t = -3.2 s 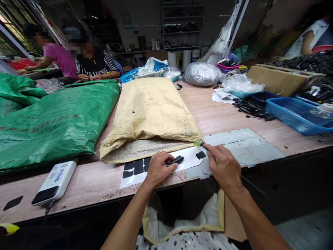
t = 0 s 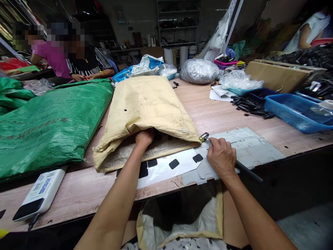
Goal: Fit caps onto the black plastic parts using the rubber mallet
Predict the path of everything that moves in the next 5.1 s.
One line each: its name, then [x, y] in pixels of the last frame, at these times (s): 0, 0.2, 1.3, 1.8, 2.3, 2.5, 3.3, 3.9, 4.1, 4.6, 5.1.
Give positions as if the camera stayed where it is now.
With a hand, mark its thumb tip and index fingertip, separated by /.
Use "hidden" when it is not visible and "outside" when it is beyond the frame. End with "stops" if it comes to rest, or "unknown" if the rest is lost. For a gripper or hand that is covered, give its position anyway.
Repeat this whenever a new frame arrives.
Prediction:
rubber mallet with yellow-green head: [226, 155] [227, 155] [227, 155] [226, 157] [209, 183] [208, 184] [227, 164] stops
black plastic part: hidden hidden [156, 161] [172, 166] [171, 165] [170, 166] [171, 165] [171, 167] [187, 196] hidden hidden
right hand: [212, 145]/[210, 139] [212, 145]/[210, 139] [212, 145]/[211, 139] [214, 146]/[211, 138] [195, 174]/[183, 162] [194, 173]/[180, 161] [209, 153]/[205, 148] [211, 151]/[208, 146] stops

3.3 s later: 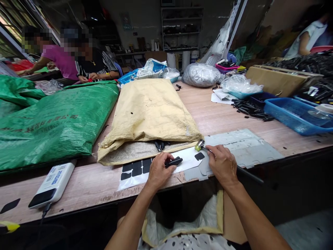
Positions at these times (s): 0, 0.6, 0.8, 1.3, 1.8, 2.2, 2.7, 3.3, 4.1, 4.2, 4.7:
rubber mallet with yellow-green head: [227, 162] [228, 160] [228, 160] [228, 160] [228, 160] [229, 160] [229, 160] [230, 160] [230, 163] [228, 165] [209, 176]
black plastic part: [174, 162] [174, 164] [189, 190] hidden hidden hidden hidden hidden hidden hidden hidden
black plastic part: [162, 144] [162, 144] [162, 144] [162, 144] [162, 144] [162, 144] [172, 156] [173, 158] [175, 162] stops
left hand: [172, 166]/[173, 161] [175, 167]/[175, 163] [188, 193]/[189, 189] [175, 214]/[177, 204] [180, 173]/[180, 173] [165, 148]/[161, 148] [176, 163]/[179, 152] [175, 163]/[174, 160] [177, 165]/[178, 160] stops
right hand: [211, 151]/[206, 147] [212, 150]/[209, 145] [212, 150]/[210, 145] [212, 149]/[209, 144] [212, 149]/[210, 144] [211, 149]/[209, 144] [211, 149]/[209, 144] [212, 149]/[209, 144] [213, 151]/[209, 144] [212, 153]/[207, 145] [195, 167]/[184, 157]

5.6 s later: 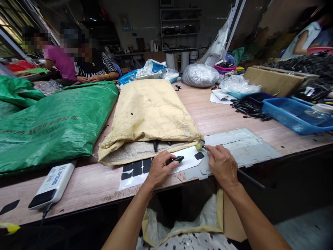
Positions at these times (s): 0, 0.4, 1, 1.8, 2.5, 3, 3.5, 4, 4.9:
black plastic part: [175, 160] [178, 161] [179, 164] [179, 165] [179, 162] [181, 165] [182, 166] [176, 164] hidden
left hand: [178, 162]/[178, 160] [179, 162]/[179, 163] [176, 165]/[179, 165] [176, 160]/[170, 171] [176, 160]/[175, 167] [177, 161]/[173, 170] [179, 162]/[175, 172] [174, 158]/[174, 171] [183, 204]/[184, 205]
right hand: [212, 152]/[206, 147] [183, 166]/[182, 158] [181, 168]/[182, 167] [178, 171]/[182, 169] [179, 165]/[185, 168] [179, 168]/[181, 167] [179, 169]/[185, 172] [192, 157]/[193, 153] [205, 151]/[206, 149]

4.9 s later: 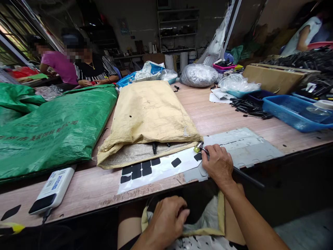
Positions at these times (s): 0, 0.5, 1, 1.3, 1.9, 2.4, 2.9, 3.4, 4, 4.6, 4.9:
rubber mallet with yellow-green head: [226, 164] [227, 164] [223, 167] [209, 177] [207, 177] [223, 169] [226, 168] stops
black plastic part: [155, 148] [153, 150] [174, 163] [173, 163] [173, 163] [173, 162] [174, 163] [177, 165] [176, 166] hidden hidden
left hand: [183, 207]/[184, 208] [155, 153]/[152, 155] [175, 166]/[174, 162] [175, 167]/[174, 162] [174, 166]/[173, 163] [174, 162]/[174, 164] [172, 159]/[172, 168] [175, 163]/[174, 168] [177, 166]/[176, 167] [184, 218]/[187, 209] [188, 212]/[191, 205]
right hand: [204, 151]/[206, 150] [205, 151]/[206, 150] [206, 152]/[203, 148] [191, 162]/[186, 156] [191, 163]/[183, 154] [204, 154]/[199, 149] [205, 155]/[201, 149] [178, 170]/[180, 165] [185, 167]/[185, 160] [204, 155]/[205, 154] [204, 155]/[205, 154]

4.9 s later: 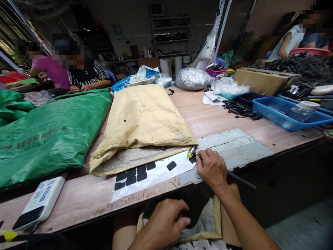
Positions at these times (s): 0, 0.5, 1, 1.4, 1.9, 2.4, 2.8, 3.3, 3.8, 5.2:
rubber mallet with yellow-green head: [220, 168] [219, 168] [219, 169] [214, 172] [197, 183] [205, 180] [222, 168] stops
black plastic part: hidden [162, 146] [169, 161] [169, 166] [167, 167] [169, 166] [170, 161] [170, 162] [184, 216] hidden
left hand: [184, 216]/[187, 209] [159, 148]/[164, 142] [170, 163]/[169, 161] [169, 169]/[169, 165] [170, 168]/[169, 166] [169, 169]/[169, 165] [167, 161]/[169, 164] [166, 160]/[164, 170] [181, 217]/[183, 217] [151, 146]/[148, 149]
right hand: [199, 157]/[200, 156] [198, 157]/[199, 156] [198, 157]/[198, 154] [199, 159]/[194, 154] [180, 168]/[173, 162] [186, 163]/[182, 158] [202, 153]/[200, 149] stops

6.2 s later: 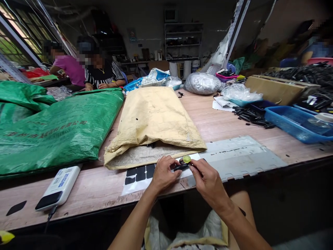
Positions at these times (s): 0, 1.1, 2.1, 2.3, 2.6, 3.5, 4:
rubber mallet with yellow-green head: [212, 183] [215, 184] [231, 176] stops
black plastic part: [180, 167] [180, 166] [182, 165] [187, 173] hidden hidden hidden
left hand: [179, 171]/[180, 167] [178, 170]/[182, 166] [179, 166]/[181, 165] [182, 175]/[186, 175] [187, 222]/[192, 216] [155, 144]/[151, 146] [180, 169]/[181, 165]
right hand: [193, 167]/[187, 162] [194, 168]/[189, 161] [210, 159]/[209, 154] stops

